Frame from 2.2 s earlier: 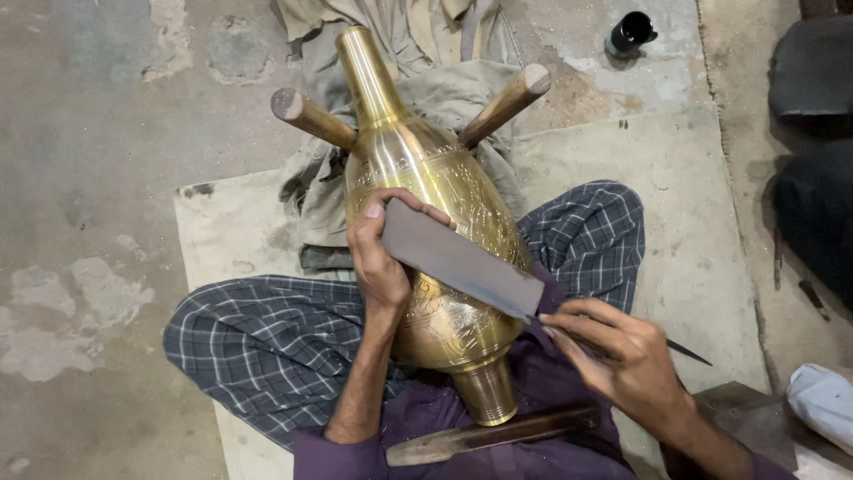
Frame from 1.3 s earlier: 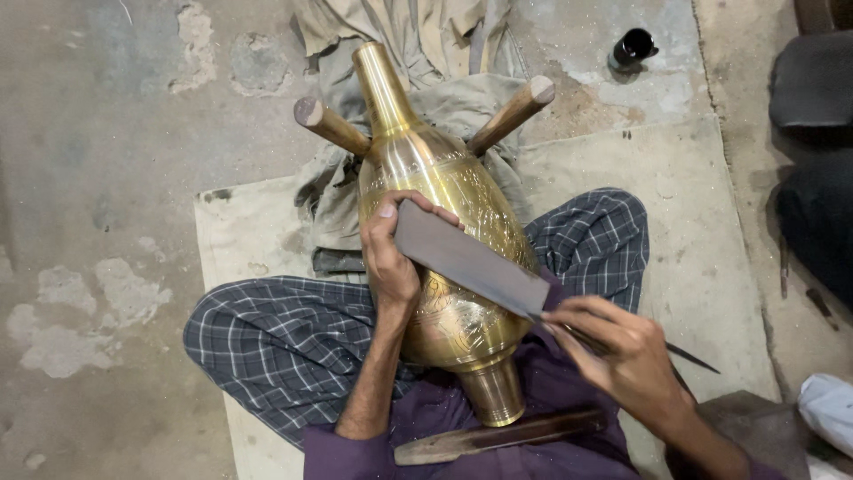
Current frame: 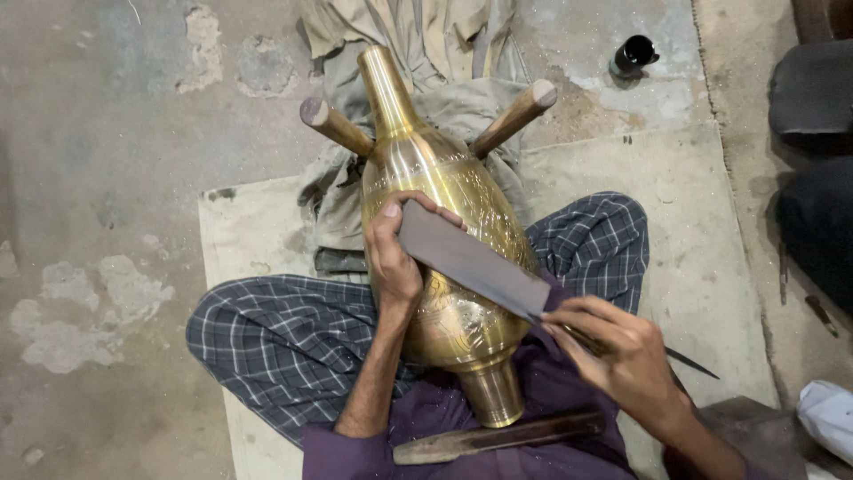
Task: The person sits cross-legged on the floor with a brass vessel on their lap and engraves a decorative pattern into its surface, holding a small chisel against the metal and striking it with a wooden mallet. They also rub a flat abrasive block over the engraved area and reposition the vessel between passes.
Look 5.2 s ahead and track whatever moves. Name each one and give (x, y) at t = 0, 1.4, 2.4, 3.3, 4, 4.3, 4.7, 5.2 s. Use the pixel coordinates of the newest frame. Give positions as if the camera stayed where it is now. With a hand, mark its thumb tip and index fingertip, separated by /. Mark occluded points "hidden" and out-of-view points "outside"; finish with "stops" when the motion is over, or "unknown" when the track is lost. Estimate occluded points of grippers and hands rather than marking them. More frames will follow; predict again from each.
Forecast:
small engraving chisel: (577, 336) (550, 319) (528, 310) (529, 308) (563, 327) (566, 330) (553, 321) (571, 335)
right hand: (546, 327)/(543, 312) (524, 315)/(521, 298) (513, 309)/(507, 295) (520, 311)/(514, 297) (537, 323)/(536, 306) (538, 322)/(536, 310) (527, 318)/(526, 301) (540, 328)/(537, 315)

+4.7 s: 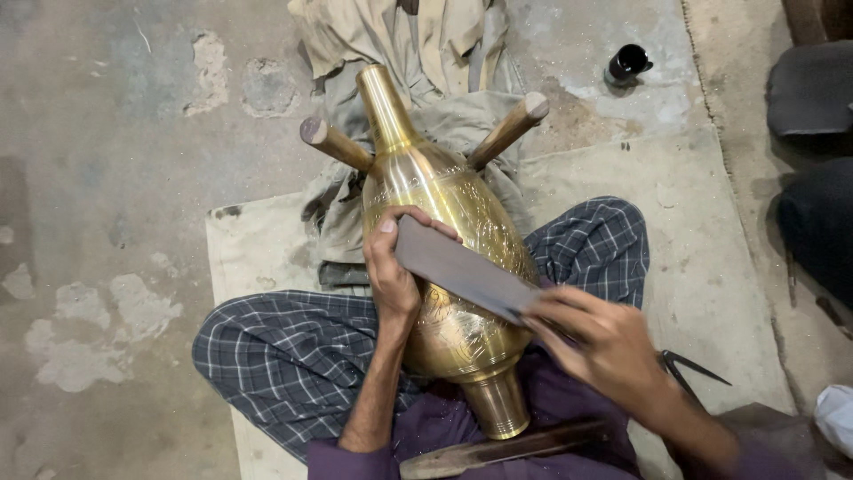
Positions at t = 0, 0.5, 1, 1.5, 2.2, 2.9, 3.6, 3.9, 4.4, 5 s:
small engraving chisel: (557, 329) (576, 343) (577, 345) (612, 322) (581, 343) (581, 352) (573, 355) (571, 350) (537, 331) (555, 338)
right hand: (531, 327)/(530, 310) (544, 337)/(541, 324) (549, 340)/(545, 324) (571, 321)/(572, 293) (560, 346)/(546, 327) (560, 357)/(551, 336) (552, 353)/(550, 339) (542, 346)/(540, 332) (525, 331)/(522, 319) (533, 333)/(531, 320)

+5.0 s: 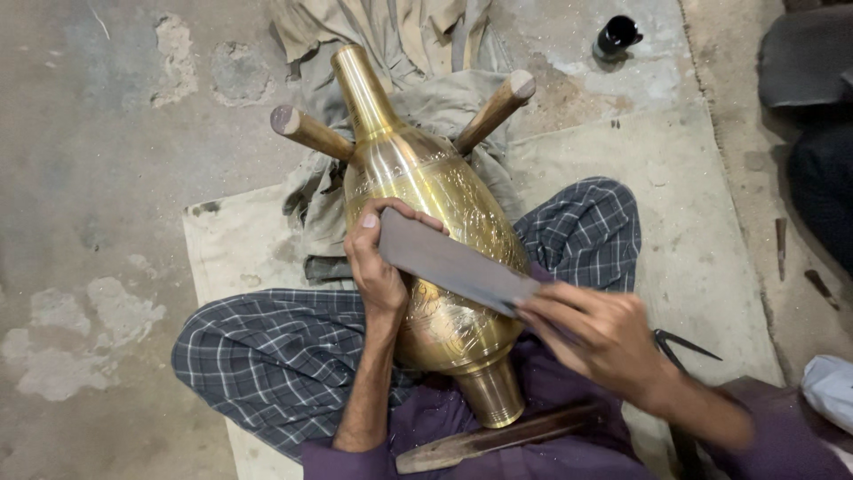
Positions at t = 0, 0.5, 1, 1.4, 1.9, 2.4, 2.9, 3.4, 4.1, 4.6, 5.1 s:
small engraving chisel: (549, 323) (569, 332) (571, 333) (575, 334) (566, 330) (545, 317) (527, 308) (526, 313) (565, 327) (545, 319) (535, 307)
right hand: (527, 319)/(525, 306) (542, 326)/(540, 313) (544, 326)/(541, 314) (548, 326)/(546, 313) (543, 325)/(540, 314) (527, 316)/(525, 305) (513, 309)/(509, 297) (511, 308)/(506, 298) (540, 326)/(538, 311) (522, 314)/(521, 304) (515, 302)/(513, 292)

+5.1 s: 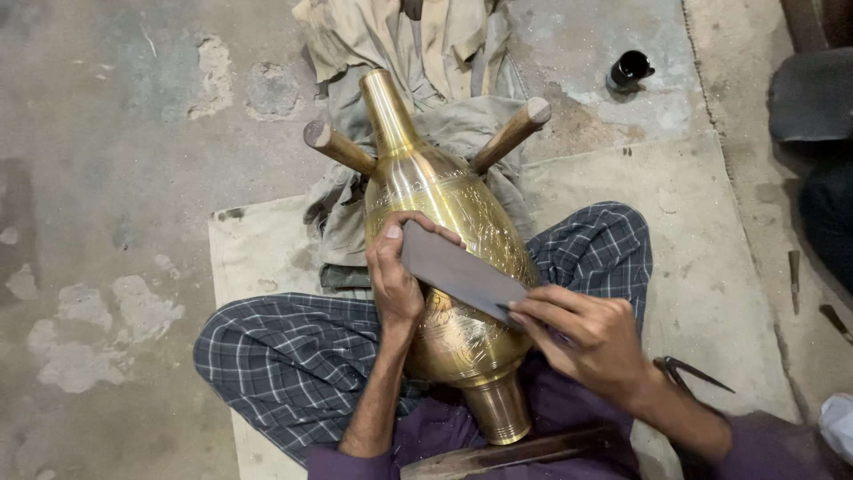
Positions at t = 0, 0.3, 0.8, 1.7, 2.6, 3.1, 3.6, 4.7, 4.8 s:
flat grey abrasive stone: (472, 277) (479, 278) (477, 280) (476, 279) (465, 275) (453, 264) (608, 240) (653, 313) (653, 313)
small engraving chisel: (544, 327) (578, 348) (561, 339) (547, 337) (528, 325) (499, 271) (646, 266) (522, 360) (492, 378)
left hand: (393, 231)/(431, 226) (396, 233)/(436, 228) (394, 237)/(433, 230) (396, 238)/(434, 231) (386, 229)/(424, 227) (385, 222)/(417, 219) (324, 262)/(356, 230) (494, 359)/(515, 386) (475, 360)/(498, 369)
right hand: (524, 321)/(522, 310) (552, 342)/(551, 329) (538, 338)/(537, 326) (524, 332)/(522, 319) (505, 320)/(503, 307) (459, 322)/(473, 247) (604, 273)/(632, 246) (510, 457)/(482, 439) (505, 468)/(475, 448)

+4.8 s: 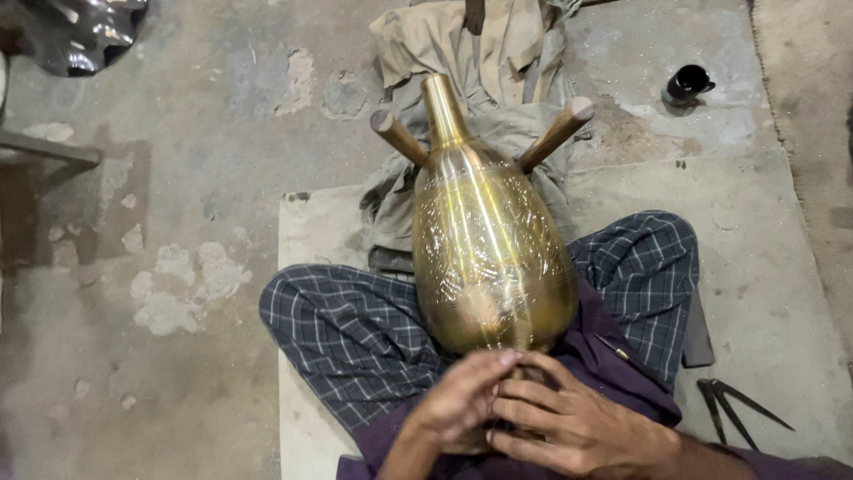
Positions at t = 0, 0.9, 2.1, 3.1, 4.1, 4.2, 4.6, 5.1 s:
small engraving chisel: (520, 373) (482, 250) (541, 267) (542, 282) (545, 284) (541, 284) (538, 278) (541, 285)
wooden stick mallet: hidden (511, 442) (610, 285) (662, 285) (667, 286) (636, 292) (699, 268) (662, 283)
left hand: (505, 356)/(527, 368) (485, 275)/(472, 223) (513, 294)/(541, 253) (513, 300)/(548, 270) (505, 303)/(543, 271) (498, 303)/(540, 269) (502, 303)/(536, 266) (503, 307)/(538, 271)
right hand: (524, 459)/(495, 434) (595, 454)/(574, 417) (639, 337)/(641, 278) (685, 331)/(698, 268) (660, 324)/(688, 266) (659, 322)/(672, 273) (701, 321)/(731, 254) (676, 327)/(677, 271)

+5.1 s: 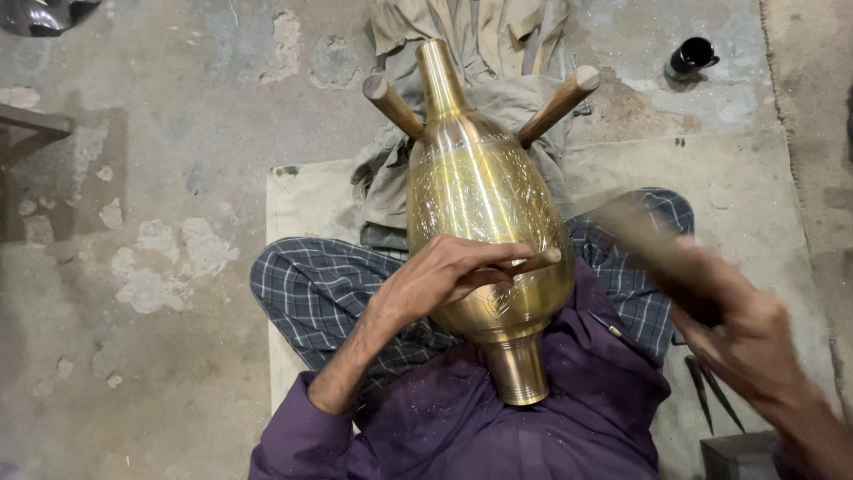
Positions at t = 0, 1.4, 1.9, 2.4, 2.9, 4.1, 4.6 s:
wooden stick mallet: (656, 261) (678, 251) (631, 262) (699, 252) (689, 291) (657, 263) (642, 259)
right hand: (666, 305)/(671, 249) (670, 301)/(665, 238) (671, 300)/(670, 236) (703, 301)/(722, 229) (716, 301)/(724, 262) (693, 310)/(685, 251) (717, 280)/(707, 241)

